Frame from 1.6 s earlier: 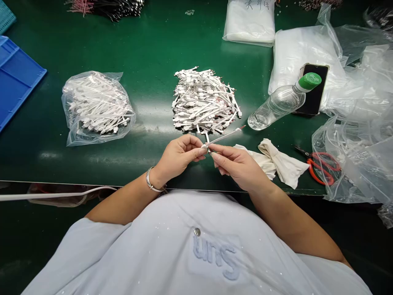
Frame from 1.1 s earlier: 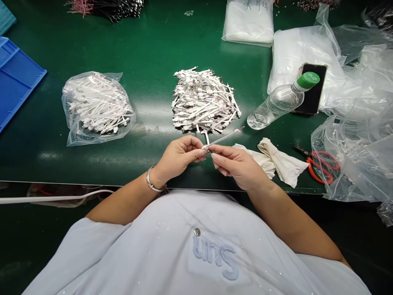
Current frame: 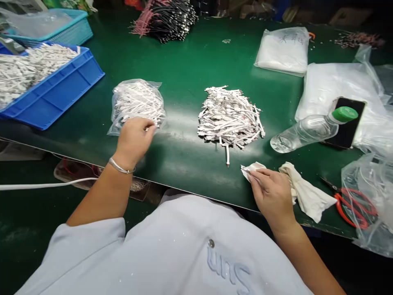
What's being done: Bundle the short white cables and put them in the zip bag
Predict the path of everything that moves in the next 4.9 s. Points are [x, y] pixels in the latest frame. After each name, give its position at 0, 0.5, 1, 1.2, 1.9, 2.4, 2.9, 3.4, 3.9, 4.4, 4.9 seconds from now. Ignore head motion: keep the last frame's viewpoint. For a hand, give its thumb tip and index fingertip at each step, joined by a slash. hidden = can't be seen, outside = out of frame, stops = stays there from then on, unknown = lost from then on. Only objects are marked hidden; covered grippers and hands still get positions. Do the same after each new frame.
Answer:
slim metal utility knife: [257, 174] [270, 181] [286, 190] [286, 190] [286, 190] [286, 190] [286, 190] hidden hidden hidden hidden
bunch of short white cables: hidden hidden [231, 111] [228, 116] [241, 148] [234, 148] [218, 154] [218, 151] [218, 161] [218, 160] [221, 149]
left hand: [158, 129]/[159, 128] [223, 130]/[225, 121] [217, 118]/[218, 122] [214, 130]/[210, 132] [228, 158]/[236, 161] [233, 158]/[237, 161] [232, 155]/[227, 158] [232, 151]/[230, 150] [232, 161]/[232, 158] [231, 163]/[233, 157] [233, 156]/[233, 151]
right hand: [251, 177]/[248, 172] [240, 174]/[235, 172] [243, 173]/[238, 172] [245, 168]/[239, 170] [221, 153]/[217, 135] [225, 167]/[219, 134] [245, 119]/[243, 123] [232, 150]/[238, 141] [230, 137]/[227, 144] [230, 142]/[229, 137] [235, 143]/[233, 136]

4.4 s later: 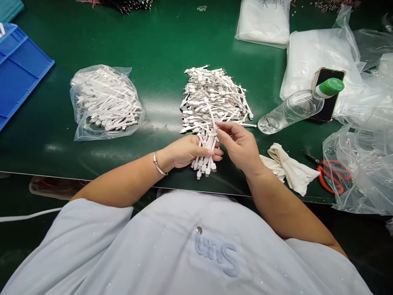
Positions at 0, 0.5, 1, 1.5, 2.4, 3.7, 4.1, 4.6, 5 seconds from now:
bunch of short white cables: [206, 154] [207, 141] [200, 141] [196, 139] [197, 144] [196, 141] [196, 139] [195, 142] [194, 138]
short white cable: hidden hidden hidden hidden hidden [209, 135] [209, 136] [222, 152] [228, 149]
left hand: [220, 155]/[222, 148] [220, 148]/[221, 142] [212, 134]/[210, 130] [201, 131]/[203, 124] [204, 137]/[207, 130] [200, 128]/[204, 124] [199, 127]/[202, 123] [200, 130]/[204, 128] [198, 127]/[202, 125]
right hand: [216, 133]/[214, 126] [222, 133]/[219, 125] [209, 149]/[204, 145] [206, 149]/[205, 151] [214, 138]/[212, 154] [211, 144]/[216, 150] [210, 146]/[219, 152] [230, 167]/[238, 172] [233, 173]/[238, 180]

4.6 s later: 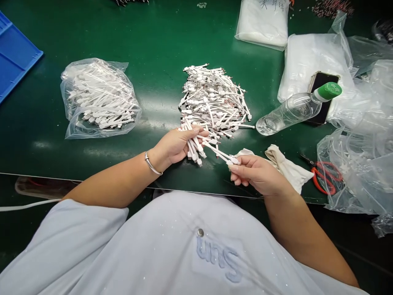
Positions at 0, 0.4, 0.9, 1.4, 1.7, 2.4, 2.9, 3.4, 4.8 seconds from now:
bunch of short white cables: [193, 143] [192, 138] [200, 145] [200, 148] [202, 146] [204, 145] [204, 145] [203, 142] [213, 168]
short white cable: [221, 153] [227, 149] [262, 144] stops
left hand: [199, 130]/[203, 129] [197, 127]/[202, 125] [206, 131]/[212, 128] [203, 133]/[212, 131] [204, 132]/[214, 131] [203, 130]/[214, 127] [204, 131]/[214, 128] [214, 142]/[221, 141] [208, 129]/[208, 146]
right hand: [230, 168]/[237, 173] [233, 175]/[237, 181] [228, 166]/[225, 166] [211, 150]/[204, 162] [200, 159]/[200, 163] [204, 168]/[206, 179] [204, 161]/[203, 168] [212, 162]/[198, 182] [204, 180]/[195, 167]

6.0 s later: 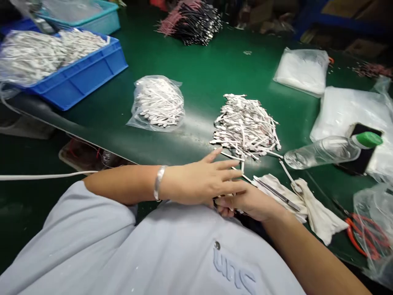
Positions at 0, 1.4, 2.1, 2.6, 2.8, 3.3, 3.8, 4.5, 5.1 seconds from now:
slim metal utility knife: [276, 193] [276, 193] [276, 193] [276, 193] [276, 193] [277, 189] [273, 194] [272, 185] hidden
short white cable: [247, 178] [235, 166] [270, 187] [273, 187] [272, 186] [275, 189] [267, 185] [262, 181] [206, 162]
left hand: [223, 195]/[243, 187] [256, 183]/[252, 185] [266, 175]/[258, 169] [264, 176]/[259, 171] [263, 181]/[258, 173] [268, 185]/[260, 178] [265, 173]/[248, 172] [259, 170]/[248, 172] [206, 154]/[201, 152]
right hand: [214, 198]/[214, 200] [256, 225]/[244, 226] [273, 193]/[271, 187] [275, 192]/[277, 188] [278, 194]/[283, 189] [288, 199]/[284, 192] [276, 201]/[276, 201] [282, 193]/[282, 188] [296, 177]/[292, 172]

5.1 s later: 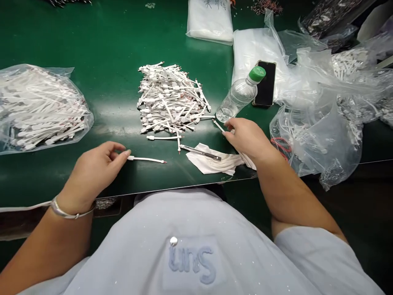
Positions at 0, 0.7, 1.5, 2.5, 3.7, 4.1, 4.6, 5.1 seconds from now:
slim metal utility knife: hidden hidden [222, 134] [257, 140] stops
short white cable: [222, 129] [204, 144] [221, 137] [211, 157] [218, 153] [223, 157] [222, 157] [218, 155]
stained white cloth: [247, 158] [247, 158] [247, 158] [227, 154] [249, 159] [256, 149] [249, 161] [240, 156]
left hand: [132, 153]/[127, 154] [202, 163]/[198, 157] [214, 157]/[210, 154] [200, 162]/[200, 163] [201, 155]/[199, 159] [202, 166]/[210, 158] [205, 167]/[208, 162] [203, 157]/[204, 156]
right hand: [227, 133]/[224, 130] [205, 145]/[210, 133] [227, 150]/[228, 147] [224, 150]/[221, 150] [234, 163]/[230, 157] [254, 149]/[251, 148] [245, 160]/[235, 162] [239, 160]/[231, 155]

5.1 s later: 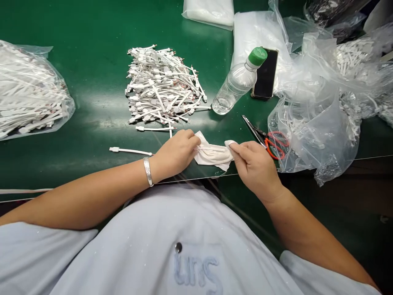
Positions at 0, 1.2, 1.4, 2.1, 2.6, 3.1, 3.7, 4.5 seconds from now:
short white cable: [131, 151] [131, 151] [131, 151] [131, 151] [109, 157] hidden hidden hidden
short white cable: [211, 148] [185, 147] [164, 157] [132, 155] hidden hidden hidden hidden
stained white cloth: [235, 149] [228, 150] [224, 151] [237, 156] stops
left hand: [196, 150]/[197, 149] [163, 148]/[171, 148] [146, 164]/[150, 158] [118, 164]/[122, 145] [74, 170]/[85, 174] [5, 132]/[10, 150] [141, 134]/[144, 131] [128, 116]/[136, 112]
right hand: [233, 154]/[225, 148] [223, 151]/[223, 146] [205, 158]/[212, 135] [171, 164]/[170, 165] [174, 167]/[171, 167] [175, 168]/[172, 169] [176, 165]/[174, 168] [168, 148]/[167, 131]

